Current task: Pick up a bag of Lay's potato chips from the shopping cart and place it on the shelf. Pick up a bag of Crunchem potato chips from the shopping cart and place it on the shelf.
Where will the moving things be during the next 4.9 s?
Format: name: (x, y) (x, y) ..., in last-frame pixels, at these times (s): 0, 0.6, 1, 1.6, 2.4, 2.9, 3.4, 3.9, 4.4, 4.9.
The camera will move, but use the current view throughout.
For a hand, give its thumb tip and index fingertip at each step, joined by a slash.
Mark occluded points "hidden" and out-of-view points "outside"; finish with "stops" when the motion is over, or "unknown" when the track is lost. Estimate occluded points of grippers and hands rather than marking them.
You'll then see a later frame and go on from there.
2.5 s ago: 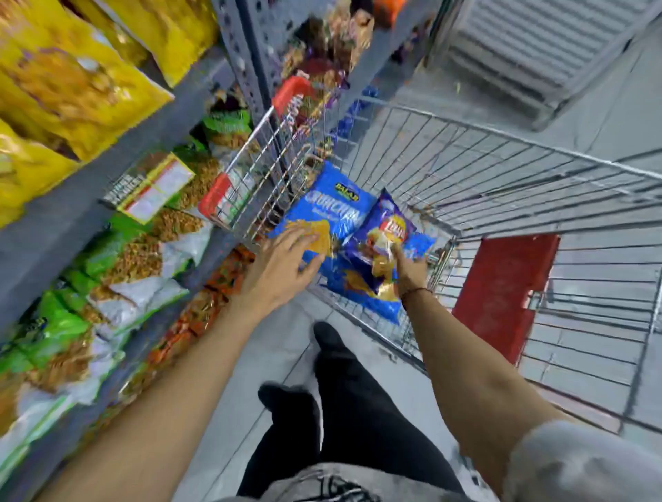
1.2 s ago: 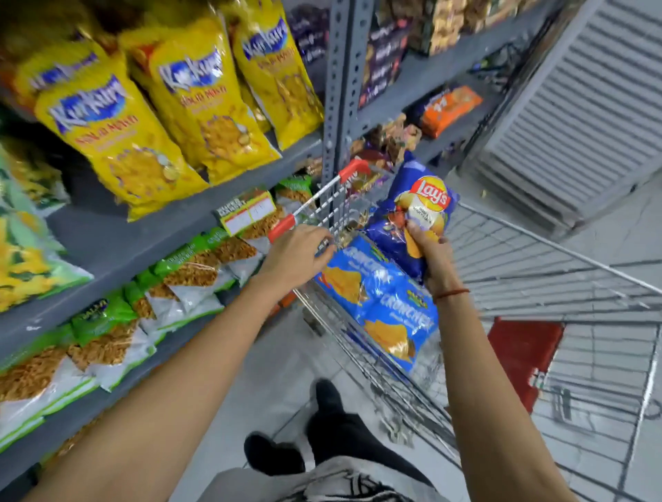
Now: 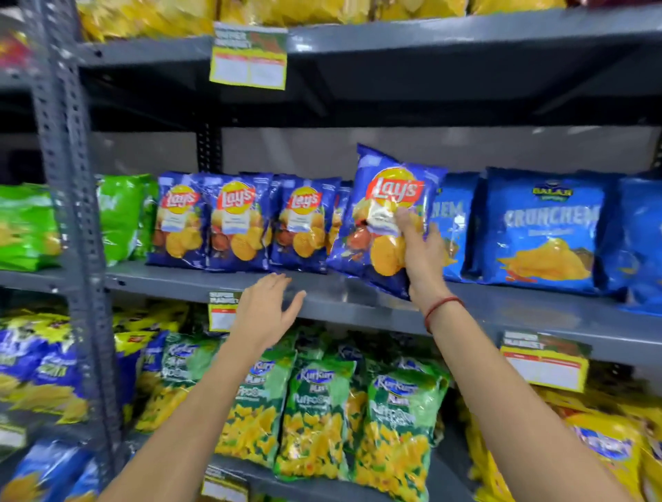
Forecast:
dark blue Lay's chips bag: (385, 219) (320, 237) (325, 244) stops
blue Balaji Crunchem chips bag: outside outside outside outside outside outside outside outside outside (593, 229)
left hand: (302, 293)/(288, 280) (300, 300)/(289, 290) (305, 299)/(294, 290) (614, 449)/(605, 430) outside outside outside outside outside (598, 233)/(561, 212)
right hand: (400, 208)/(419, 217) (320, 230)/(347, 226) (360, 230)/(377, 227) outside outside outside outside outside outside (638, 230)/outside

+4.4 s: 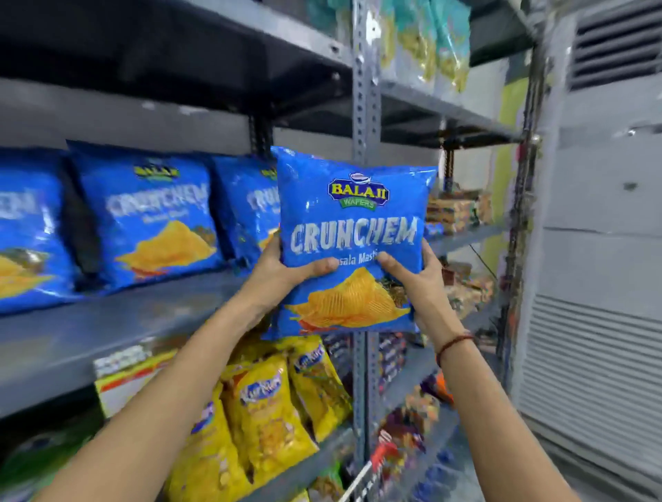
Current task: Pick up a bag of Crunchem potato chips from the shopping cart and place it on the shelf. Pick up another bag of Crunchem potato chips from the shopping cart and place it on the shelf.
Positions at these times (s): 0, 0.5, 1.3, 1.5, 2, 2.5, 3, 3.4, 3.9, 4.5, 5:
blue Balaji Crunchem chips bag: (350, 246) (175, 206) (153, 229) (143, 229) stops
blue Balaji Crunchem chips bag: outside outside outside outside outside outside outside outside outside (377, 303) (101, 200)
left hand: (332, 265)/(312, 234) (155, 209)/(130, 189) (158, 226)/(113, 189) (246, 258)/(231, 224) (397, 433)/(391, 407) outside outside outside outside (358, 330)/(337, 293) (43, 240)/(21, 188)
right hand: (374, 257)/(387, 237) (201, 201)/(228, 183) (225, 230)/(247, 216) (272, 256)/(286, 243) (429, 433)/(437, 427) outside outside outside outside (393, 307)/(400, 300) (114, 189)/(156, 179)

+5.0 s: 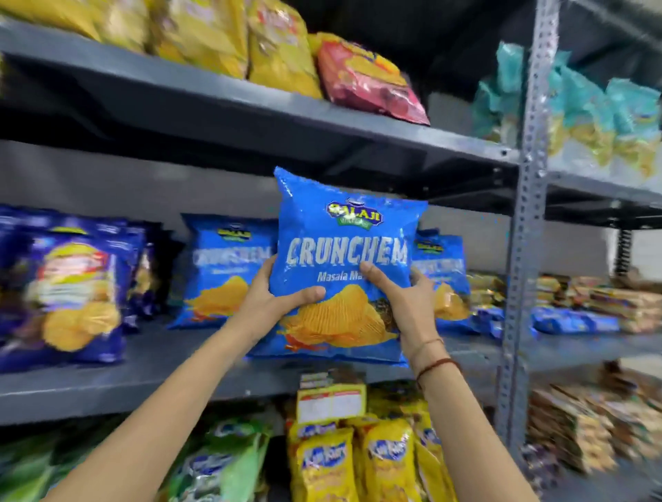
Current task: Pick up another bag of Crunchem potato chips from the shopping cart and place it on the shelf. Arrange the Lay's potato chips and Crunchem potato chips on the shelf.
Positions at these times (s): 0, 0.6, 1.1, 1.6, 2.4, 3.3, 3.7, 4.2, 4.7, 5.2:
dark blue Lay's chips bag: (72, 295) (72, 295) (72, 295) (81, 296) (67, 281) (44, 285) stops
blue Balaji Crunchem chips bag: (341, 269) (220, 271) (217, 277) (217, 279) (217, 279) (217, 279) (221, 279) (230, 274) stops
left hand: (318, 292)/(300, 256) (203, 283)/(184, 262) (188, 302)/(154, 274) (16, 344)/outside outside (147, 284)/(147, 279) (184, 249)/(175, 257) (178, 256)/(189, 261) (304, 264)/(295, 243) (326, 276)/(291, 265)
right hand: (357, 265)/(367, 256) (231, 254)/(265, 251) (234, 265)/(280, 251) (76, 291)/(136, 279) (25, 299)/(84, 284) (242, 260)/(267, 256) (229, 275)/(260, 270) (232, 279)/(264, 264) (318, 250)/(347, 232) (354, 271)/(374, 269)

